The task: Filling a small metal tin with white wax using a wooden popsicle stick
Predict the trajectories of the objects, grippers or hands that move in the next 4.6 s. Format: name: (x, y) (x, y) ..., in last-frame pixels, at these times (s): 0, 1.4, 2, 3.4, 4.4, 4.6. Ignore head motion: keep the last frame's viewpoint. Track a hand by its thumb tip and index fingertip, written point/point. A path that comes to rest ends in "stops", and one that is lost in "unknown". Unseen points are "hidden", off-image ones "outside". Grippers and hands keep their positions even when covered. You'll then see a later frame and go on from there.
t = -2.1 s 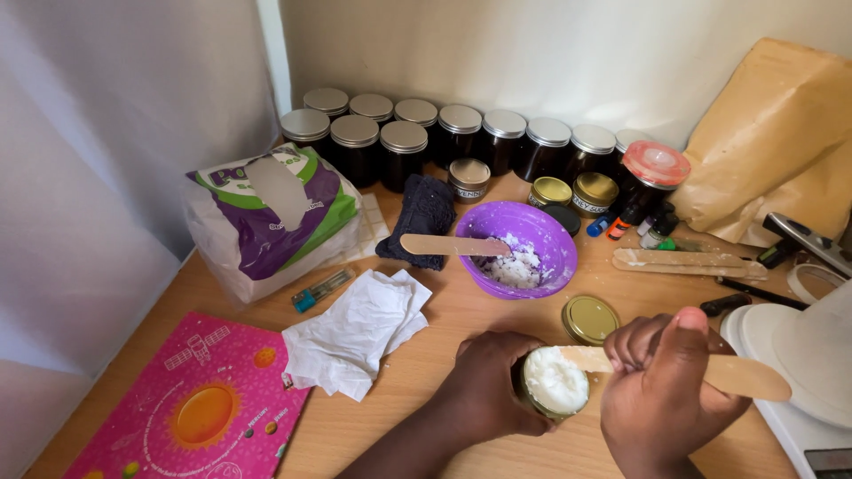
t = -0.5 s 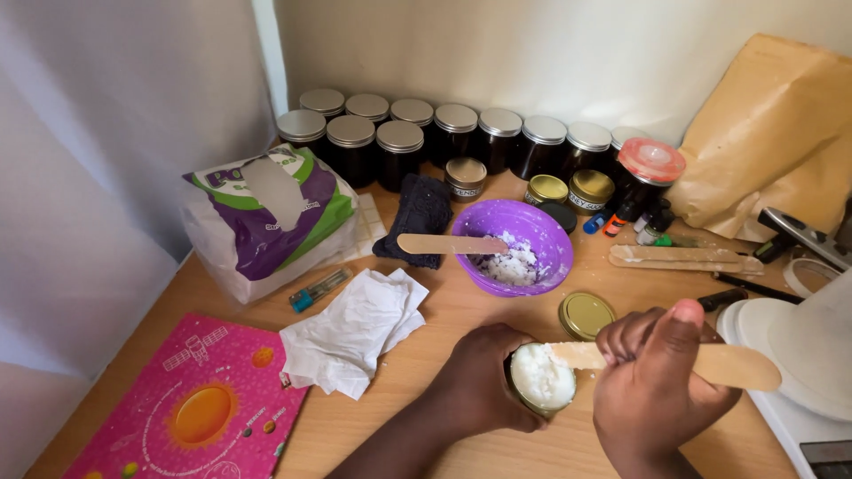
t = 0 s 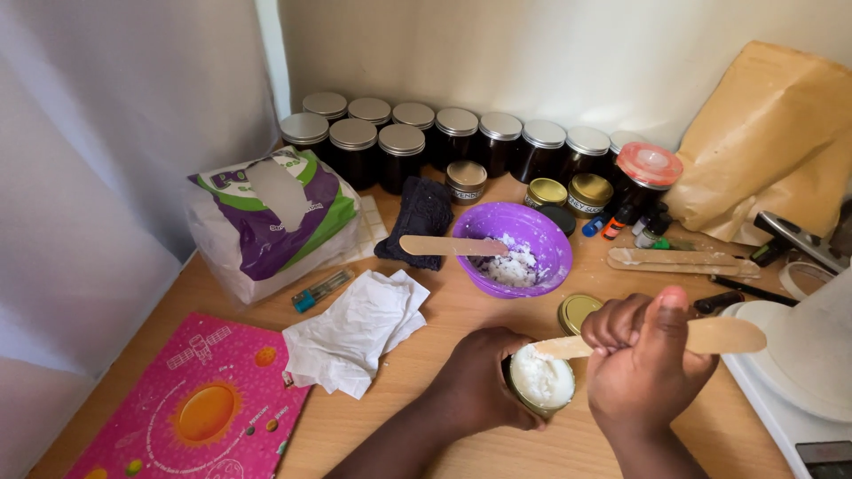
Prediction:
wooden popsicle stick: (647, 342) (650, 329) (680, 342) (659, 334) (643, 333) (632, 319)
left hand: (543, 428)/(543, 371) (546, 425)/(547, 365) (549, 422)/(530, 340) (549, 421)/(522, 342) (545, 421)/(537, 368) (544, 423)/(537, 368)
right hand: (678, 292)/(641, 345) (684, 280)/(667, 333) (705, 285)/(684, 349) (692, 285)/(673, 340) (674, 284)/(652, 338) (664, 273)/(656, 316)

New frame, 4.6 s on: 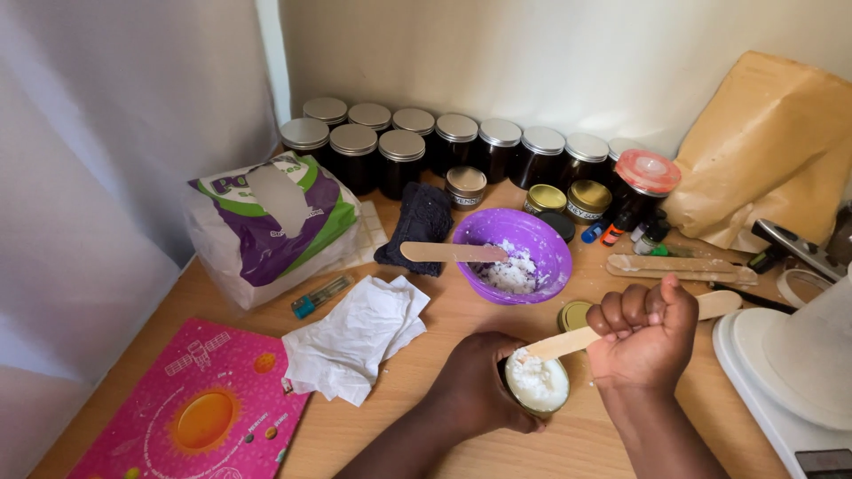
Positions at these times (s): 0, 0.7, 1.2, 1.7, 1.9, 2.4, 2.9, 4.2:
wooden popsicle stick: (631, 327) (670, 360) (640, 355) (644, 340) (628, 327) (662, 356) (637, 355) (656, 369)
left hand: (543, 431)/(536, 375) (550, 432)/(521, 341) (543, 428)/(539, 371) (541, 434)/(533, 384) (538, 437)/(532, 386) (539, 430)/(528, 328) (547, 427)/(539, 374) (544, 420)/(529, 346)
right hand: (663, 281)/(655, 324) (690, 312)/(670, 372) (653, 306)/(634, 364) (671, 290)/(649, 343) (661, 279)/(650, 324) (683, 309)/(667, 367) (649, 308)/(638, 364) (665, 327)/(646, 377)

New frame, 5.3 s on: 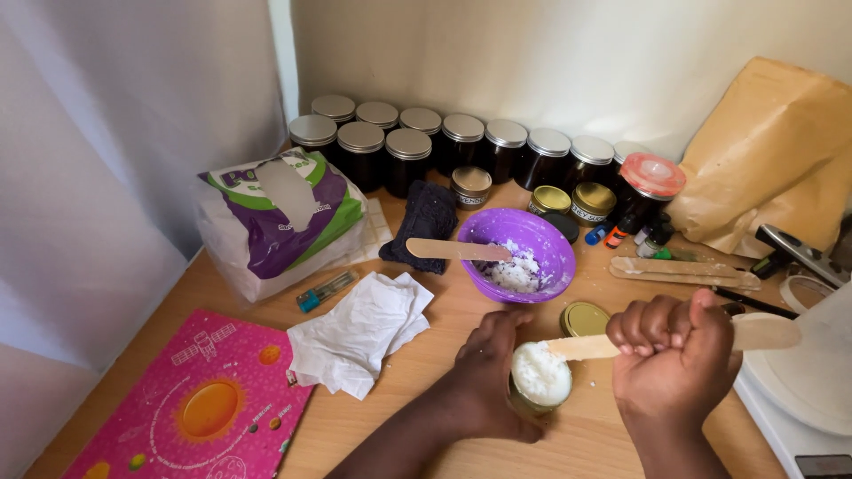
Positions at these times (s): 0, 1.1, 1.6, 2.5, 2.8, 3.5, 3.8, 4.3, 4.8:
small gold metal tin of white wax: (541, 377) (545, 381) (541, 327) (551, 229) (552, 226) (554, 228) (548, 226) (551, 226) (541, 239)
wooden popsicle stick: (671, 341) (641, 323) (661, 326) (625, 301) (609, 319) (620, 305) (607, 316) (624, 304) (607, 311)
left hand: (543, 438)/(530, 316) (543, 430)/(544, 367) (543, 368)/(517, 290) (494, 233)/(547, 215) (498, 223)/(553, 200) (498, 227)/(561, 206) (494, 240)/(557, 202) (499, 236)/(562, 197) (504, 242)/(555, 220)
right hand: (698, 297)/(681, 351) (665, 289)/(655, 331) (696, 309)/(650, 328) (629, 303)/(612, 291) (598, 314)/(581, 312) (610, 304)/(594, 294) (590, 308)/(578, 312) (622, 306)/(603, 300) (586, 305)/(577, 303)

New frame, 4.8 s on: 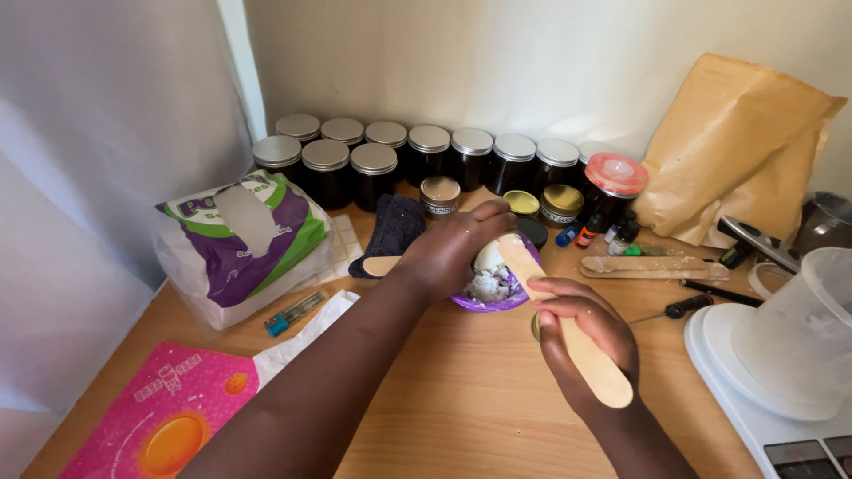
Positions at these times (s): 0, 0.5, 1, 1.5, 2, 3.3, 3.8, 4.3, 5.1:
small gold metal tin of white wax: (493, 253) (499, 270) (506, 289) (514, 313) (483, 368) stops
wooden popsicle stick: (564, 319) (602, 295) (598, 293) (576, 304) (567, 305) (561, 289) (581, 291) (572, 276) (578, 297)
wooden popsicle stick: (413, 267) (413, 267) (413, 267) (413, 267) (413, 267) (449, 273) (450, 275) (436, 273) (424, 265)
left hand: (469, 254)/(518, 229) (498, 248)/(543, 234) (466, 257)/(504, 183) (541, 358)/(511, 305) (512, 369)/(466, 352) (411, 268)/(430, 263) (405, 271)/(426, 270) (391, 268)/(412, 264) (378, 266)/(399, 261)
right hand: (545, 315)/(536, 314) (605, 276)/(579, 286) (620, 277)/(603, 286) (574, 293)/(568, 287) (560, 296)/(557, 288) (577, 285)/(555, 285) (599, 278)/(575, 286) (574, 284)/(568, 257) (586, 285)/(558, 290)

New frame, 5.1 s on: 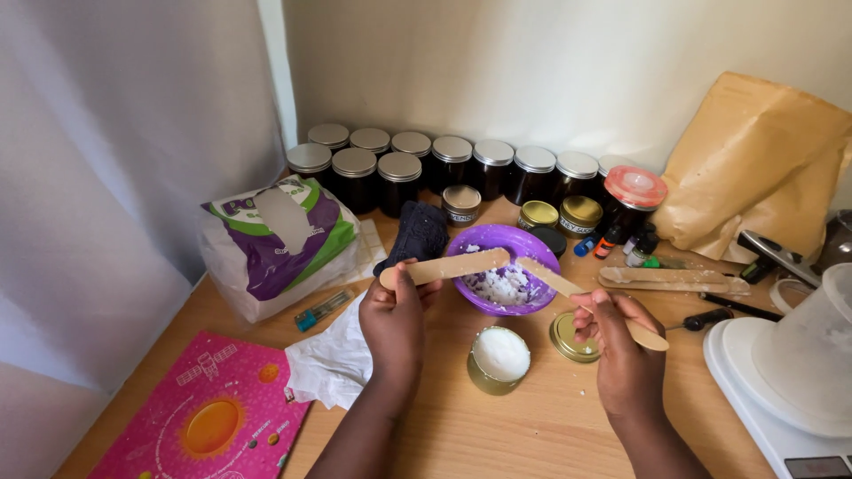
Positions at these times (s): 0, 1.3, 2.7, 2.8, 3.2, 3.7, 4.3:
wooden popsicle stick: (592, 303) (549, 300) (568, 294) (579, 295) (607, 292) (596, 293) (614, 299)
wooden popsicle stick: (445, 267) (446, 273) (454, 274) (458, 270) (435, 245) (489, 286) (461, 274)
left hand: (401, 267)/(419, 263) (405, 279)/(399, 271) (419, 282)/(418, 269) (428, 279)/(429, 264) (418, 280)/(418, 245) (475, 292)/(485, 280) (445, 278)/(453, 268)
right hand: (601, 292)/(573, 296) (550, 318)/(545, 294) (568, 306)/(565, 291) (583, 299)/(587, 278) (619, 290)/(615, 284) (605, 297)/(605, 291) (624, 298)/(621, 295)

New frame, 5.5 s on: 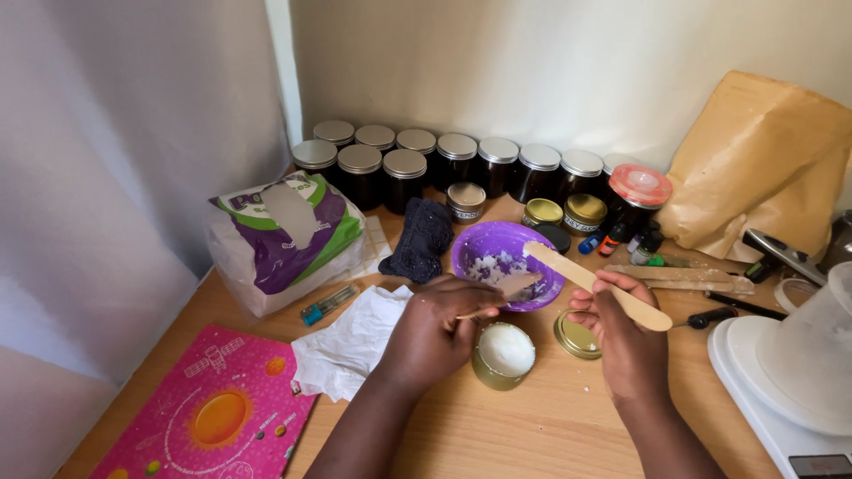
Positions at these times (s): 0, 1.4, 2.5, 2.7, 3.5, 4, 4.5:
small gold metal tin of white wax: (505, 355) (505, 355) (527, 373) (531, 372) (533, 382) stops
wooden popsicle stick: (596, 285) (607, 298) (623, 321) (636, 326) (652, 342) (644, 339) (594, 349)
wooden popsicle stick: (498, 295) (455, 265) stops
left hand: (475, 308)/(505, 306) (438, 259)/(438, 262) (530, 410)/(529, 344) (524, 405)/(531, 339) (542, 435)/(536, 360) stops
right hand: (600, 285)/(598, 274) (624, 294)/(611, 279) (676, 281)/(653, 277) (683, 290)/(687, 271) (751, 307)/(711, 290) (745, 303)/(703, 294) (638, 326)/(647, 312)

